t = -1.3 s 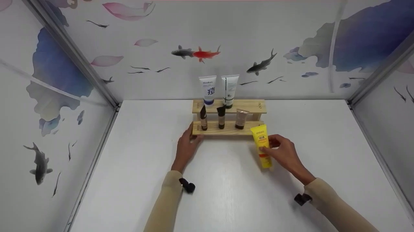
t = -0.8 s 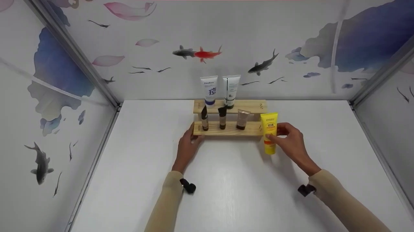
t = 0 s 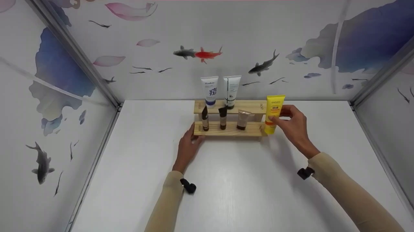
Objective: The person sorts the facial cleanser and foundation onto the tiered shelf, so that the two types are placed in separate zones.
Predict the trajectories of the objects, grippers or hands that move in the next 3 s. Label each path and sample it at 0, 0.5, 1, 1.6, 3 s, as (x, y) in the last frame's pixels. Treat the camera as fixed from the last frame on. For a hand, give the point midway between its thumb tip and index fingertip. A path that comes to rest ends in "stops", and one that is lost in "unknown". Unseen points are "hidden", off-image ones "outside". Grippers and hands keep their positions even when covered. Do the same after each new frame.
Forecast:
yellow facial cleanser tube: (273, 114) (269, 103) (261, 96) (255, 94) (251, 95)
right hand: (275, 112) (272, 102) (265, 96) (258, 92) (253, 95)

